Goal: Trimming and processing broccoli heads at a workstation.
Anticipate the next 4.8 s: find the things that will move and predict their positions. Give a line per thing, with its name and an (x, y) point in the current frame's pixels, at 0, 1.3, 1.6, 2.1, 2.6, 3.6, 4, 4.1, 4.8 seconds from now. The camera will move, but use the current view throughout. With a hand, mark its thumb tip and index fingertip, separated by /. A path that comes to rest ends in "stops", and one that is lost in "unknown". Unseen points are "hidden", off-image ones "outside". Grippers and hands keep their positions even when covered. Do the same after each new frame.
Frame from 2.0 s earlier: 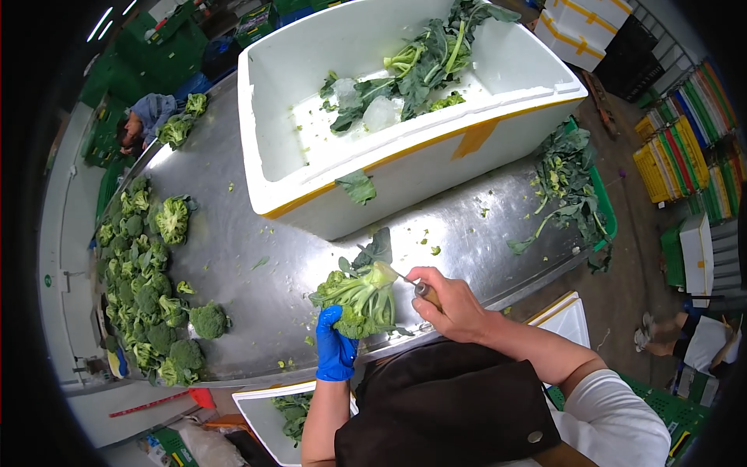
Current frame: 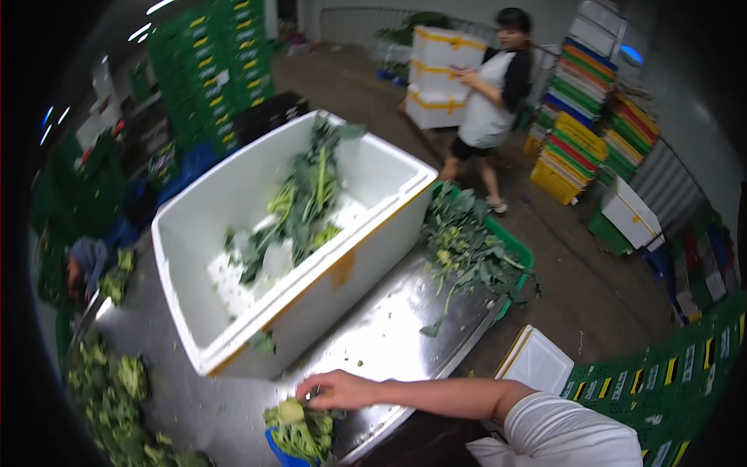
broccoli head: (300, 428) (313, 443) (288, 446) (287, 443) (278, 443) outside stops
curved knife with wooden handle: (313, 392) (325, 370) (306, 402) (293, 404) (288, 407) (278, 411) (226, 432) (229, 433) (233, 435)
bunch of broccoli leaves: hidden (348, 349) (360, 359) stops
left hand: (310, 429)/(305, 412) (304, 452)/(289, 428) (298, 455)/(256, 432) outside/(233, 449) outside/(225, 453) outside/(209, 456) outside/(206, 448) unknown
right hand: (313, 402)/(301, 391) (333, 384)/(333, 370) (311, 418)/(315, 406) (306, 422)/(311, 436) (297, 434)/(293, 449) (268, 426)/(285, 428) (233, 462)/(230, 430) (234, 460)/(234, 431) (241, 459)/(240, 437)

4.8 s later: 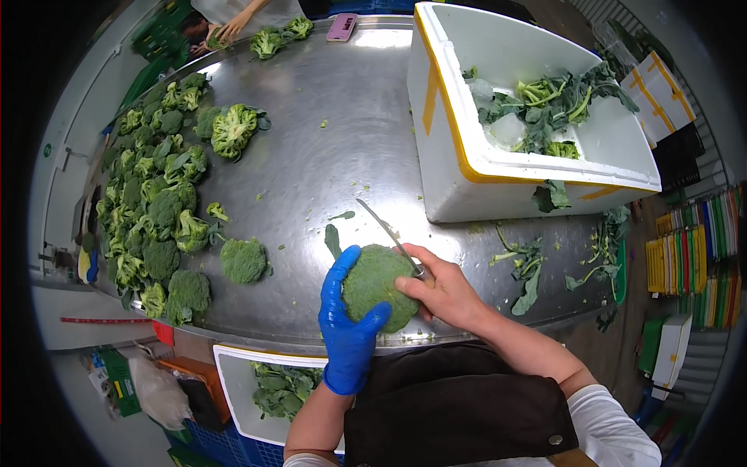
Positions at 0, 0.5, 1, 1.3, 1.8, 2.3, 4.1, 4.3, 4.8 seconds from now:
broccoli head: (379, 287) (385, 285) (398, 287) (399, 288) (398, 289) (400, 288) (385, 283) stops
curved knife with wooden handle: (404, 252) (404, 267) (415, 261) (417, 253) (417, 254) (420, 251) (449, 318) stops
left hand: (384, 307)/(351, 254) (379, 293)/(356, 258) (396, 307)/(381, 259) (396, 303)/(383, 260) (394, 310)/(377, 263) (397, 312)/(378, 261) (387, 310)/(358, 255) (386, 313)/(361, 259) (383, 308)/(363, 259)
right hand: (397, 285)/(399, 259) (396, 290)/(406, 249) (407, 288)/(414, 253) (410, 280)/(415, 256) (410, 280)/(413, 256) (415, 284)/(413, 254) (455, 310)/(474, 346) (455, 311)/(474, 347) (451, 306)/(466, 342)

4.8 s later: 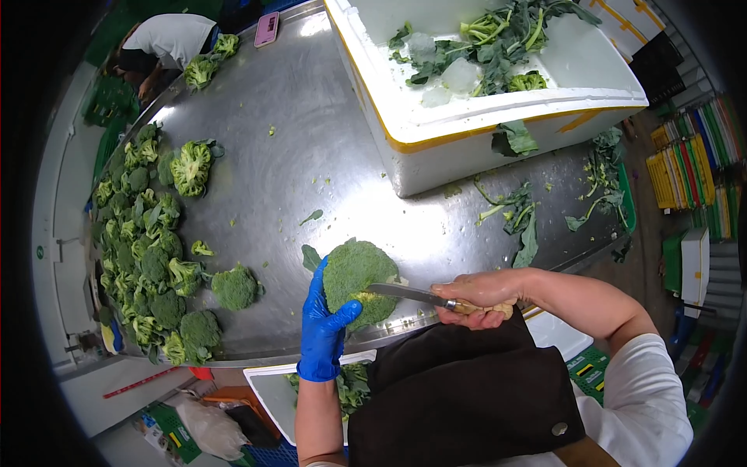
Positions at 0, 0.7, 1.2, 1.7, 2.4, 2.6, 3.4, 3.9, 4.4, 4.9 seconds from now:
broccoli head: (361, 283) (338, 282) (339, 279) (338, 279) (340, 281) (337, 281) (342, 280) (345, 279) (346, 289) (360, 299)
curved knife with wooden handle: (437, 300) (432, 263) (406, 287) (398, 278) (409, 249) (406, 277) (395, 286) (401, 242) (386, 245) (382, 269)
left hand: (362, 306)/(335, 259) (325, 293)/(317, 268) (342, 296)/(314, 261) (323, 288)/(317, 265) (319, 288)/(324, 268) (324, 290)/(319, 266) (317, 297)/(320, 268) (312, 291)/(324, 271) (327, 328)/(313, 271) (343, 313)/(332, 274)
right hand: (433, 287)/(459, 320) (451, 256)/(456, 264) (419, 291)/(443, 292) (407, 291)/(434, 276) (419, 258)/(441, 256) (416, 283)/(443, 280) (403, 302)/(436, 286) (414, 255)/(428, 251) (381, 289)/(376, 269) (384, 306)/(382, 275)

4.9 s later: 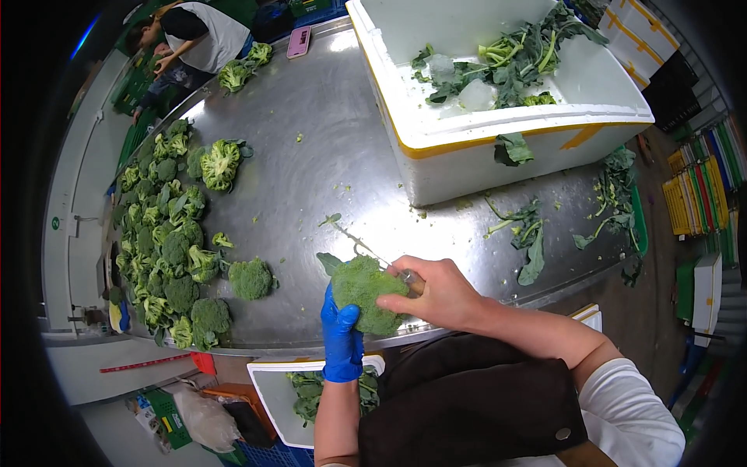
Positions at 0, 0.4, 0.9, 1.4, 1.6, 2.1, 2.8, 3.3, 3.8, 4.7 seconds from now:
broccoli head: (368, 294) (379, 292) (388, 292) (395, 286) (396, 285) (381, 274) (393, 281) (390, 283) (392, 289) (378, 281)
curved knife with wooden handle: (390, 266) (403, 252) (409, 249) (410, 246) (411, 244) (418, 243) (425, 239) (424, 240) (422, 250) (410, 245)
left hand: (350, 305)/(344, 271) (345, 295)/(354, 271) (364, 297)/(362, 266) (385, 296)/(366, 261) (384, 293)/(369, 261) (401, 291)/(344, 251) (384, 315)/(347, 259) (371, 300)/(350, 262) (357, 285)/(357, 270) (337, 269)/(353, 273)
right hand: (388, 301)/(390, 273) (400, 291)/(400, 275) (405, 288)/(414, 260) (409, 281)/(416, 264) (411, 276)/(416, 259) (406, 283)/(406, 250) (420, 251)/(412, 265) (417, 251)/(416, 271) (416, 259)/(414, 276) (398, 248)/(399, 281)

